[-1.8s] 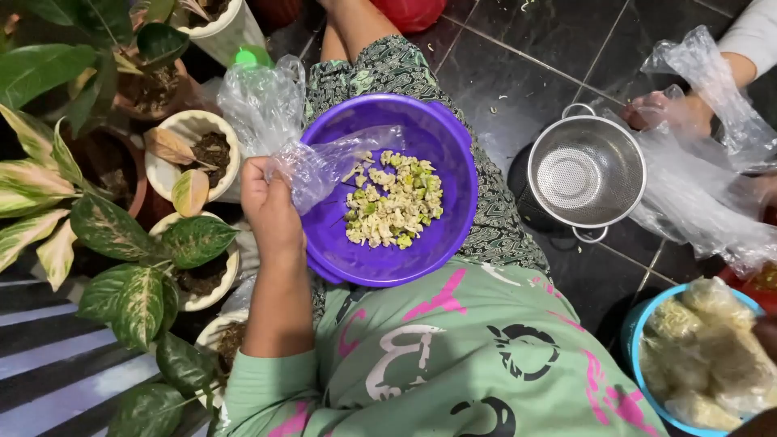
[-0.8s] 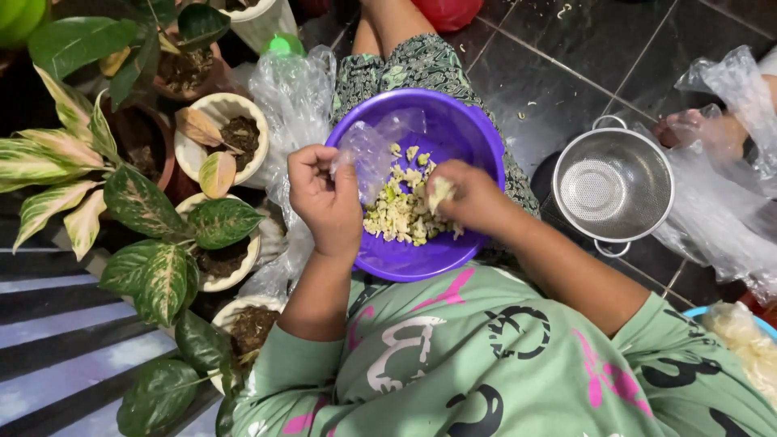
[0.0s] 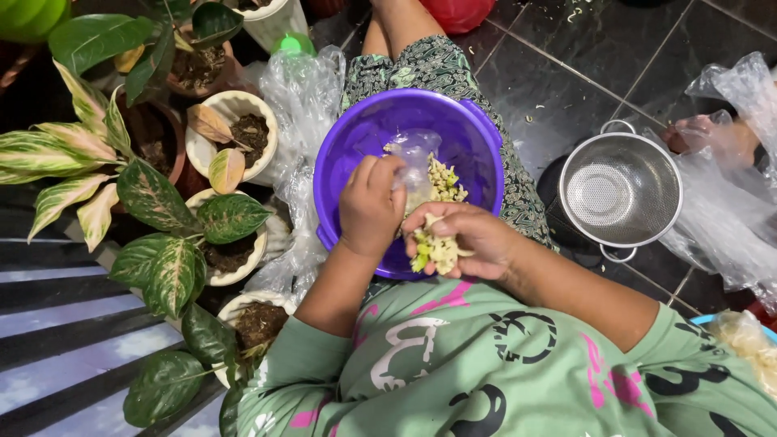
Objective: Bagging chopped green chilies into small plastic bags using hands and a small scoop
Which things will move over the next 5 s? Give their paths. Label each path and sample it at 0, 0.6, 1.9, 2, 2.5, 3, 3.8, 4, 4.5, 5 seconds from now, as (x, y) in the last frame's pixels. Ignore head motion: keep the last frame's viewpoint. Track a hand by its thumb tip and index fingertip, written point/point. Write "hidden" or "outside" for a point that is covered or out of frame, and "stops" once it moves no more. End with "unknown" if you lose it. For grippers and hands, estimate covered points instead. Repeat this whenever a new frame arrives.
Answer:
small clear plastic bag: (413, 160) (396, 155) (400, 170) (397, 170) (398, 173) (400, 172) (409, 171) (418, 181) (416, 185) (436, 177)
left hand: (394, 178)/(401, 164) (403, 175)/(404, 173) (435, 198)/(436, 191) (431, 197)/(429, 188) (437, 201)/(442, 178) (408, 194)/(410, 185) (385, 185)/(378, 172) (410, 185)/(386, 157) (396, 166)/(398, 166) (419, 165)/(419, 154)
right hand: (436, 228)/(407, 229) (457, 166)/(430, 162) (445, 186)/(440, 169) (455, 189)/(432, 167) (434, 202)/(428, 173) (428, 181)/(431, 153) (436, 174)/(436, 171) (452, 177)/(447, 178) (446, 191)/(429, 166) (476, 151)/(468, 137)

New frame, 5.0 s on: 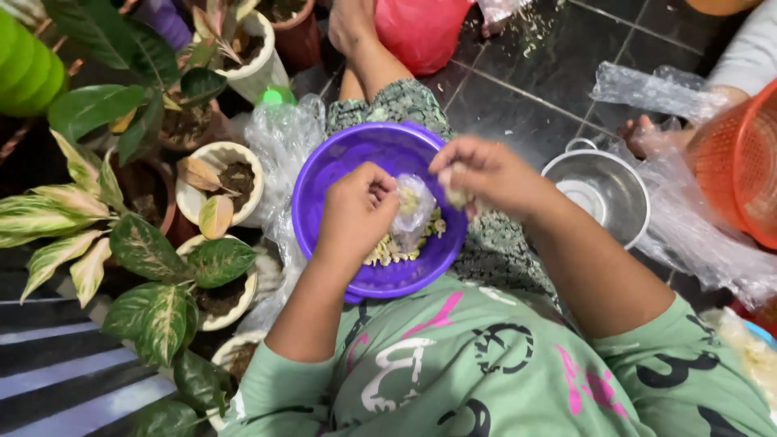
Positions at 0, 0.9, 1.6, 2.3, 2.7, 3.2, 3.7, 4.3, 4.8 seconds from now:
small clear plastic bag: (410, 206) (393, 204) (404, 228) (402, 216) (401, 220) (400, 219) (404, 217) (398, 215) (366, 201)
left hand: (393, 196)/(392, 187) (367, 201)/(367, 187) (384, 210)/(386, 208) (382, 193)/(387, 195) (384, 191)/(388, 189) (378, 189)/(384, 187) (380, 200)/(380, 190) (380, 203)/(380, 186) (344, 195)/(342, 175)
right hand: (443, 180)/(435, 168) (414, 184)/(410, 178) (426, 156)/(425, 158) (420, 198)/(387, 171) (416, 210)/(381, 184) (418, 200)/(380, 184) (403, 211)/(400, 198) (405, 219)/(392, 183) (437, 194)/(435, 159)

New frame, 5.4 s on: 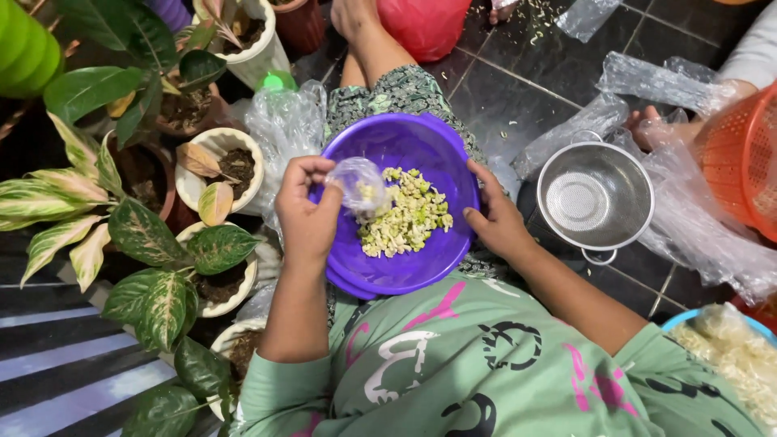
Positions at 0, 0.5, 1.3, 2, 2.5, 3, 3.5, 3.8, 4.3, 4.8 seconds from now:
small clear plastic bag: (359, 187) (343, 208) (355, 206) (387, 212) (389, 211) (395, 206) (411, 197) (418, 193) (419, 192) (413, 188)
left hand: (339, 186)/(334, 167) (318, 206)/(308, 187) (329, 206)/(323, 183) (365, 220)/(366, 190) (367, 201)/(368, 198) (371, 180)/(372, 180) (385, 182)/(387, 188) (394, 174)/(397, 180) (398, 170)/(400, 176) (389, 173)/(392, 174)
right hand: (465, 208)/(466, 157) (459, 213)/(466, 163) (420, 198)/(411, 176) (397, 205)/(401, 194) (404, 208)/(405, 190) (402, 168)/(396, 151) (402, 147)/(399, 154) (434, 111)/(414, 132) (447, 108)/(423, 114) (442, 121)/(428, 122)

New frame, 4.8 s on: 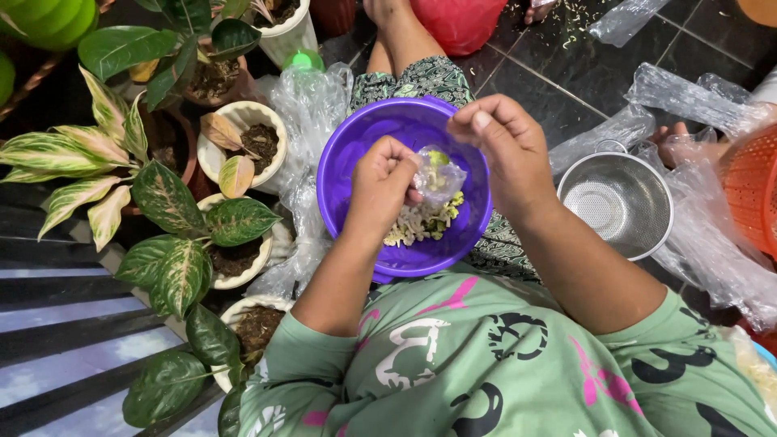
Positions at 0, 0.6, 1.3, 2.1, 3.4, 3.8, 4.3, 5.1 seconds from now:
small clear plastic bag: (437, 178) (426, 168) (390, 170) (399, 170) (535, 261) (552, 249) (501, 198) (535, 227)
left hand: (415, 161)/(417, 162) (394, 156)/(400, 155) (363, 150)/(366, 149) (378, 154)/(380, 154) (539, 278)/(548, 279) (506, 264)/(508, 262) (479, 180)/(485, 173) (519, 208)/(533, 200)
right hand: (478, 112)/(462, 113) (456, 137)/(455, 138) (443, 210)/(433, 194) (444, 160)/(418, 136) (567, 221)/(541, 233) (754, 199)/(716, 215) (526, 251)/(527, 263) (510, 242)/(539, 214)

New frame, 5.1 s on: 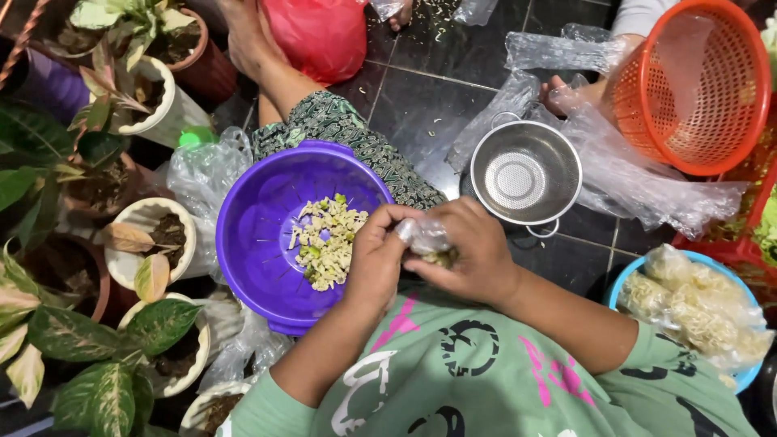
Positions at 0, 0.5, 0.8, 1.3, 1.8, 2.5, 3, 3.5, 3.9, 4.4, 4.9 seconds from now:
small clear plastic bag: (427, 239) (437, 218) (431, 222) (436, 239) (436, 218) (448, 243) outside hidden hidden hidden hidden
bunch of clear plastic bags: (637, 176) (637, 176) (637, 176) (637, 176) (637, 176) (637, 176) (637, 176) (628, 160) (610, 157) (596, 139) (527, 32)
left hand: (410, 225)/(420, 212) (429, 223)/(428, 228) (433, 236)/(433, 249) (430, 241)/(429, 254) (429, 223)/(436, 234) (428, 240)/(434, 212) (225, 226)/(202, 207) (245, 225)/(222, 207) (241, 230)/(219, 215) (246, 216)/(225, 202) (244, 221)/(223, 207)
right hand: (405, 264)/(422, 228) (440, 215)/(436, 216) (442, 220)/(443, 226) (436, 233)/(435, 221) (437, 230)/(450, 230) (444, 259)/(442, 236) outside (579, 193)/(610, 135) (585, 173)/(613, 158) (609, 155)/(631, 159) (482, 63)/(509, 112)

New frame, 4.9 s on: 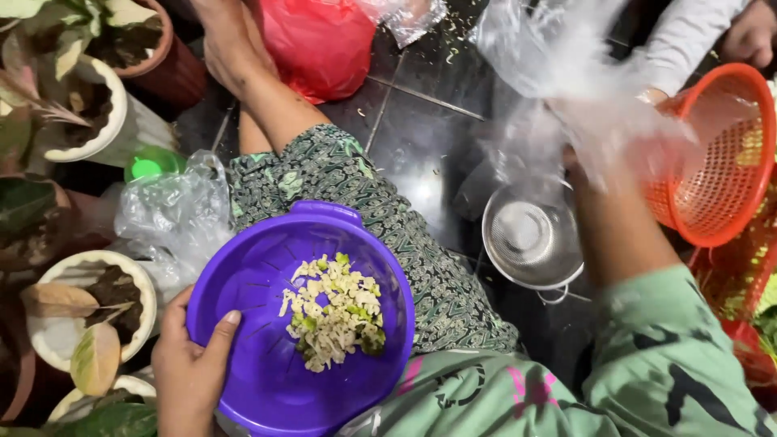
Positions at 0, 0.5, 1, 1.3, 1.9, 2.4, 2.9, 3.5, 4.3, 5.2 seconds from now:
purple plastic colander bowl: (300, 320) (297, 343) (313, 345) (317, 354) (321, 371) stops
bunch of clear plastic bags: (565, 85) (459, 64) (470, 84) stops
small clear plastic bag: (488, 176) (488, 176) (488, 176) (488, 176) (485, 168) (312, 237) (300, 265) (314, 353) (344, 327) (366, 326)
left hand: (232, 316)/(202, 290) (218, 342)/(195, 311) (237, 348)/(208, 312) (229, 375)/(211, 338) (229, 376)/(166, 354) (360, 422)/(357, 421) (354, 412)/(362, 420) (369, 421)/outside (311, 380)/(328, 388) (367, 410)/(340, 391)
right hand: (503, 102)/(523, 157) (505, 46)/(504, 52) (510, 253)/(503, 245) (452, 270)/(447, 257) (458, 222)/(463, 198) outside/(361, 423) (389, 358)/(383, 335) (405, 388)/(394, 400) outside/(391, 383) (387, 403)/(415, 400)

